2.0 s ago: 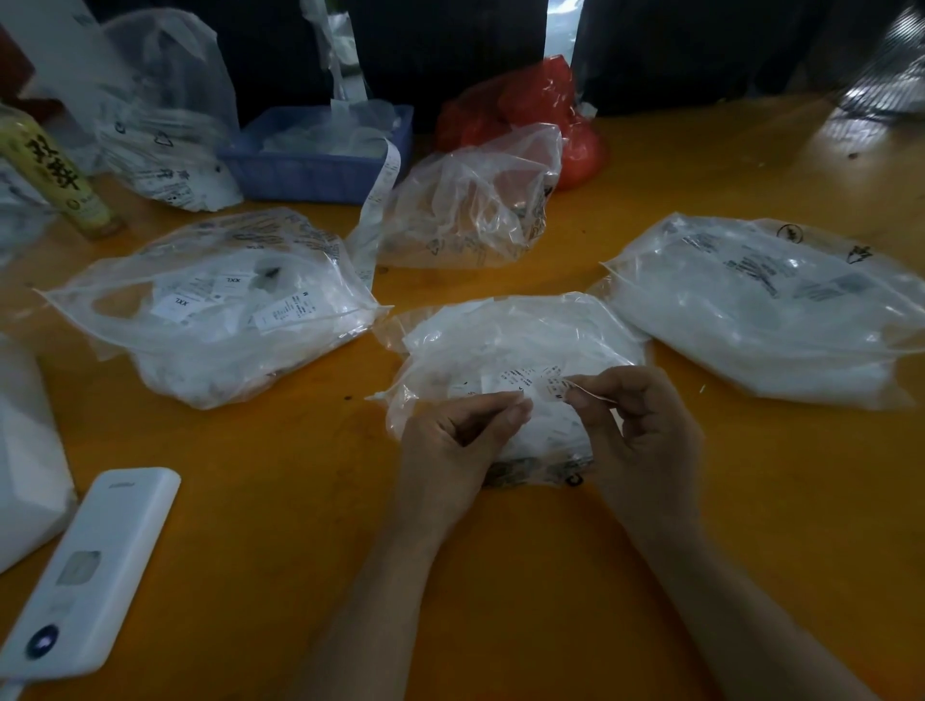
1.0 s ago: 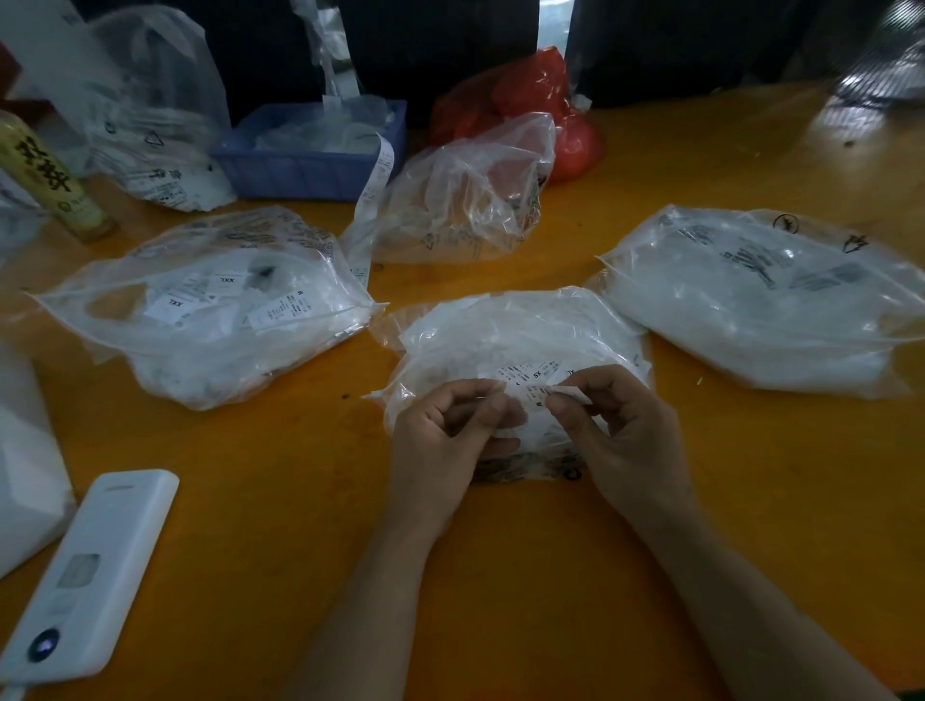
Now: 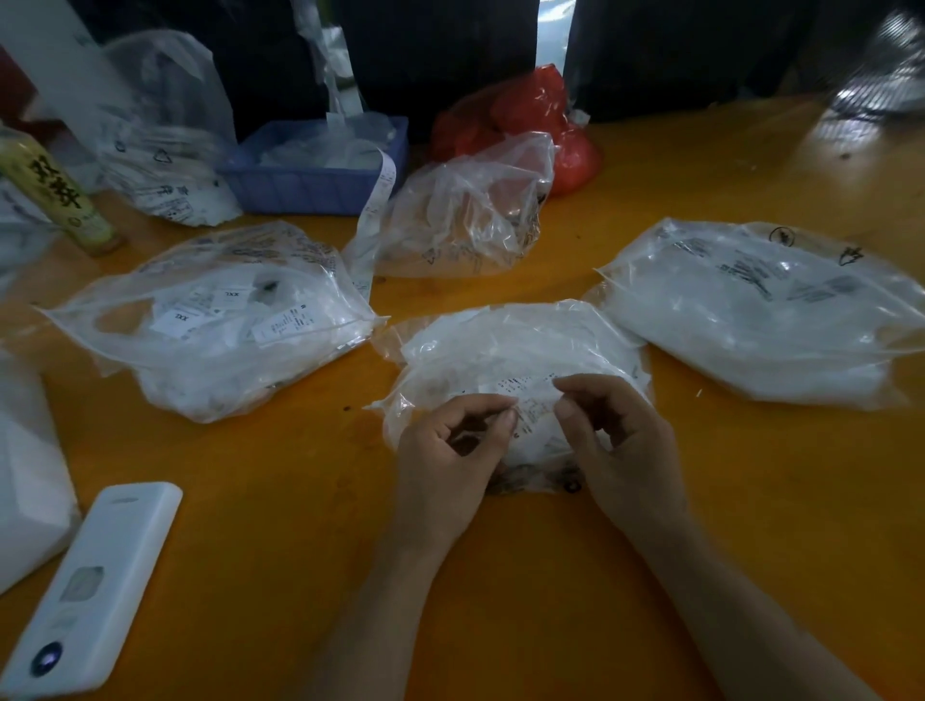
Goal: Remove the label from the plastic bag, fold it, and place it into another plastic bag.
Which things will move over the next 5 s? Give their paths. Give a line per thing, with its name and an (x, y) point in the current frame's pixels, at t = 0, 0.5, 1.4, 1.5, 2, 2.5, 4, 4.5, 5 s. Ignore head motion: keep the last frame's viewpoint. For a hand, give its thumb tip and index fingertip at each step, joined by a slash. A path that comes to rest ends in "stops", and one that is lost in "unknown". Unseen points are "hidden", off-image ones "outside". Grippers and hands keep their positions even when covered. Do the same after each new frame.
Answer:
white printed label: (515, 409) (235, 314) stops
white XXL label: hidden hidden hidden hidden hidden hidden (555, 407) (532, 397) (572, 386)
small clear plastic sleeve: hidden hidden hidden hidden (561, 380) (500, 402) (481, 409) (495, 412) (504, 416)
left hand: (506, 410)/(511, 396) (213, 314)/(204, 306) (489, 403)/(500, 400) (484, 402)/(496, 398) (506, 420)/(508, 380) (487, 406)/(493, 400) (473, 395)/(475, 386) (487, 408)/(493, 395) (498, 411)/(506, 397)
right hand: (562, 402)/(557, 384) (574, 405)/(560, 392) (721, 294)/(734, 324) (738, 280)/(749, 325) (606, 374)/(572, 372) (512, 427)/(518, 381) (531, 402)/(557, 407) (558, 401)/(559, 375) (575, 386)/(582, 377)

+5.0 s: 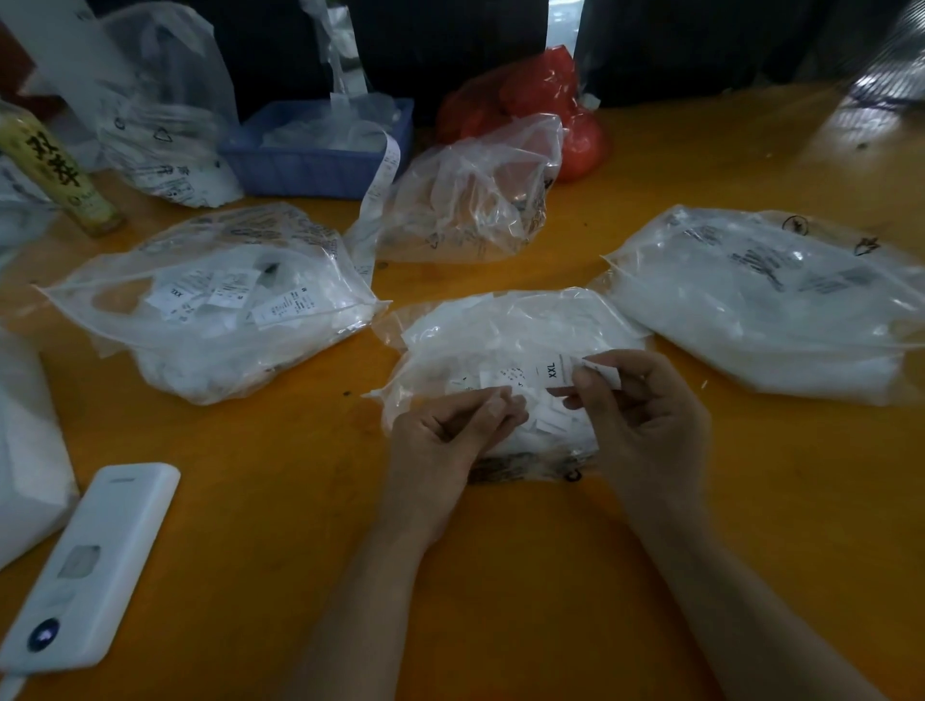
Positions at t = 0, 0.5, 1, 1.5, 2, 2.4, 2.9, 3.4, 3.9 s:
white XXL label: (575, 373) (540, 386) (537, 406) (509, 437) (515, 436) (537, 398) (524, 403) (527, 383) (228, 291)
small clear plastic sleeve: (506, 403) (507, 396) (521, 409) (508, 437) (514, 436) (532, 401) (520, 405) (523, 384) (228, 291)
left hand: (500, 397)/(508, 384) (496, 397)/(504, 386) (514, 407)/(522, 393) (502, 397)/(515, 385) (507, 397)/(516, 378) (504, 403)/(504, 377) (489, 388)/(487, 389) (504, 393)/(504, 389) (208, 281)/(162, 272)
right hand: (579, 373)/(586, 364) (562, 381)/(568, 366) (559, 387)/(552, 369) (528, 409)/(526, 393) (538, 403)/(541, 390) (570, 376)/(578, 367) (556, 382)/(568, 372) (588, 368)/(575, 354) (601, 368)/(573, 356)

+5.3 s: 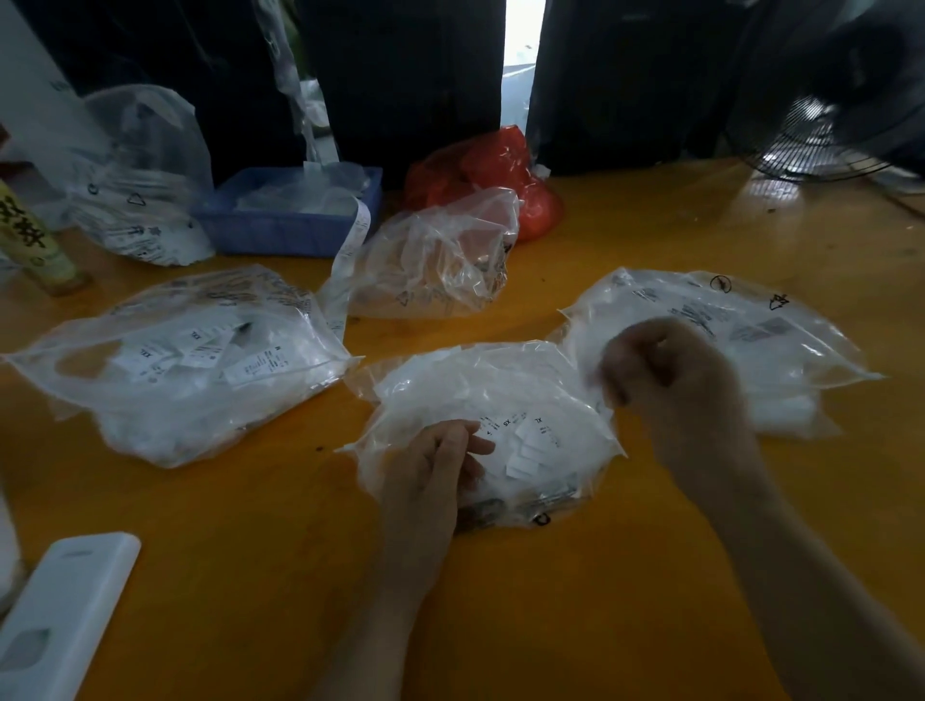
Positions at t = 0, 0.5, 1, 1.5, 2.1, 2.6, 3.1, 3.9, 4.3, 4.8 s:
white printed label: hidden hidden hidden (509, 433) (542, 424) (496, 436) (508, 439) (524, 438) (517, 439) (502, 444)
small clear plastic sleeve: (598, 382) (484, 436) (471, 451) (464, 448) (471, 445) (487, 444) (482, 447) (500, 449) stops
left hand: (450, 424)/(482, 423) (479, 438)/(479, 431) (457, 439)/(456, 429) (456, 436)/(449, 420) (460, 434)/(462, 423) (493, 450)/(477, 432) (474, 442)/(468, 433) (496, 452)/(494, 432) (493, 451)/(494, 440) (493, 456)/(494, 441)
right hand: (615, 353)/(615, 352) (493, 426)/(490, 420) (500, 436)/(510, 437) (529, 425)/(528, 407) (541, 422)/(551, 413) (503, 452)/(510, 451) (537, 428)/(522, 417) (535, 433)/(525, 424) (531, 434)/(519, 426) (519, 441)/(515, 416)

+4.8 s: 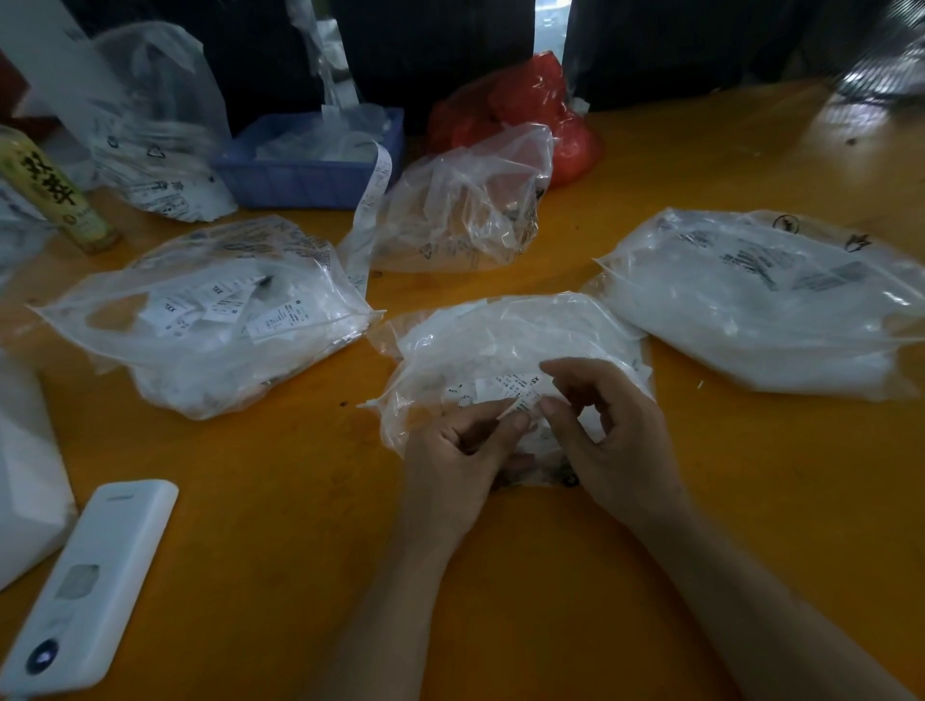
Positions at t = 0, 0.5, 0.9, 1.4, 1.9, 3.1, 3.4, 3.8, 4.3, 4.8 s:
white printed label: (529, 400) (524, 422) (521, 399) (440, 366) (237, 291) stops
small clear plastic sleeve: (526, 403) (524, 422) (521, 399) (440, 366) (237, 291) hidden hidden hidden hidden hidden
small clear plastic sleeve: hidden hidden hidden hidden hidden hidden hidden hidden (547, 384) (501, 399)
left hand: (519, 413)/(521, 397) (521, 400)/(524, 377) (510, 400)/(506, 372) (431, 375)/(421, 354) (198, 296)/(201, 291) (473, 389)/(494, 373) (483, 398)/(510, 386) (485, 397)/(514, 384) (461, 381)/(521, 384) (487, 385)/(489, 378)
right hand: (547, 398)/(544, 371) (538, 400)/(525, 381) (530, 416)/(533, 411) (569, 380)/(563, 385) (532, 403)/(532, 389) (748, 284)/(746, 315) (754, 284)/(751, 281) (778, 252)/(764, 274) (579, 364)/(553, 376) (511, 379)/(508, 405)

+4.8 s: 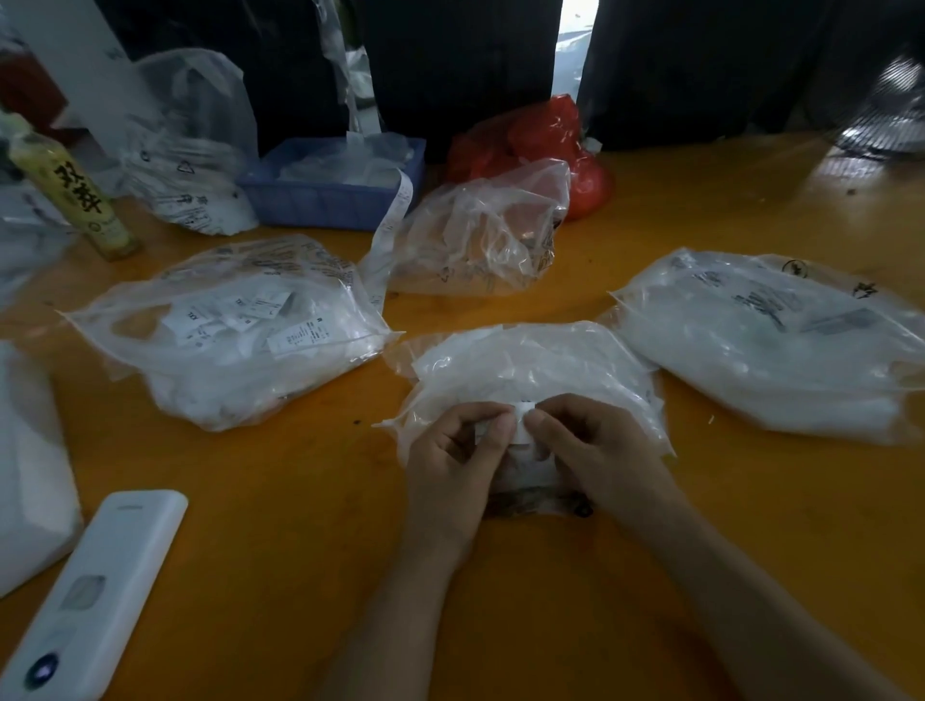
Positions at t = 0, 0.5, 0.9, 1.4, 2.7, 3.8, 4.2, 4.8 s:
white printed label: (520, 423) (560, 406) (570, 409) (586, 420) (594, 414) (515, 422) (504, 441) (223, 316)
small clear plastic sleeve: (520, 426) (504, 427) (511, 427) (510, 427) (513, 428) (517, 431) (504, 441) (222, 316)
left hand: (506, 412)/(509, 405) (493, 410)/(501, 407) (502, 421)/(499, 400) (505, 418)/(494, 403) (508, 419)/(492, 402) (516, 425)/(505, 408) (515, 421)/(511, 410) (244, 323)/(204, 309)
right hand: (532, 408)/(527, 433) (591, 399)/(586, 422) (600, 398)/(590, 419) (609, 400)/(626, 396) (582, 410)/(579, 398) (561, 419)/(576, 395) (543, 439)/(529, 424) (560, 423)/(553, 418)

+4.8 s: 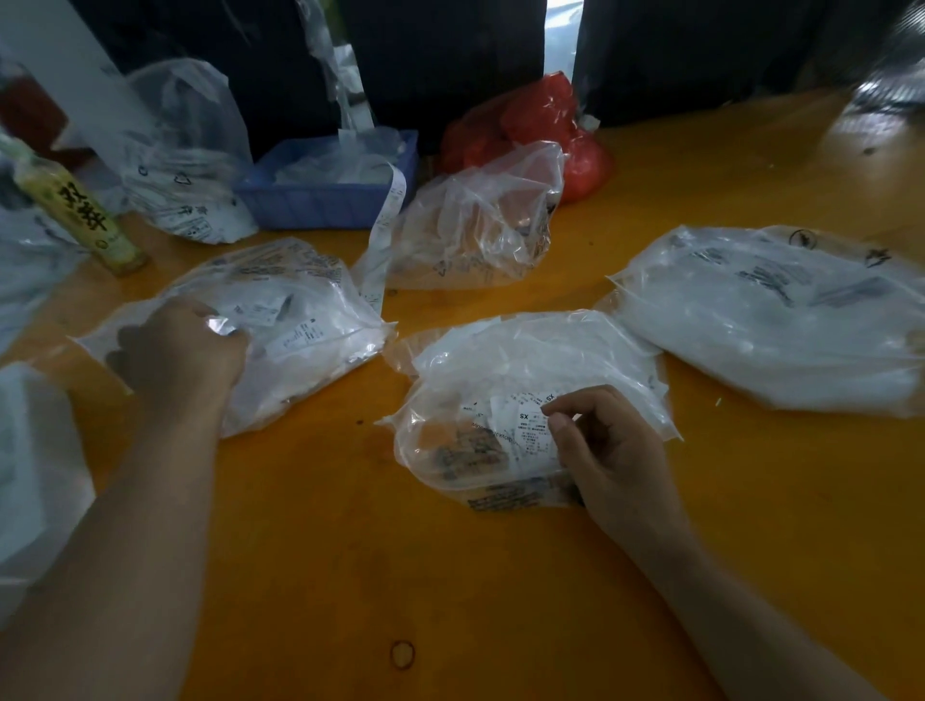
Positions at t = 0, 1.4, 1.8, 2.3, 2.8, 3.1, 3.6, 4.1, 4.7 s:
white printed label: hidden hidden hidden hidden hidden hidden (532, 421) (538, 421) (570, 393)
small clear plastic sleeve: hidden hidden (559, 415) (514, 428) (524, 434) (517, 436) (483, 428) (494, 427) (503, 429)
left hand: (243, 330)/(203, 319) (506, 421)/(510, 423) (473, 405)/(520, 411) (503, 417)/(497, 415) (511, 435)/(518, 430) (494, 420)/(503, 427) (478, 418)/(481, 426) (489, 420)/(495, 415) (503, 429)/(502, 419)
right hand: (556, 414)/(549, 409) (805, 265)/(797, 293) (571, 404)/(562, 416) (523, 411)/(531, 408) (533, 417)/(528, 409) (533, 427)/(535, 441) (545, 407)/(542, 384) (523, 434)/(543, 399) (547, 399)/(550, 390)

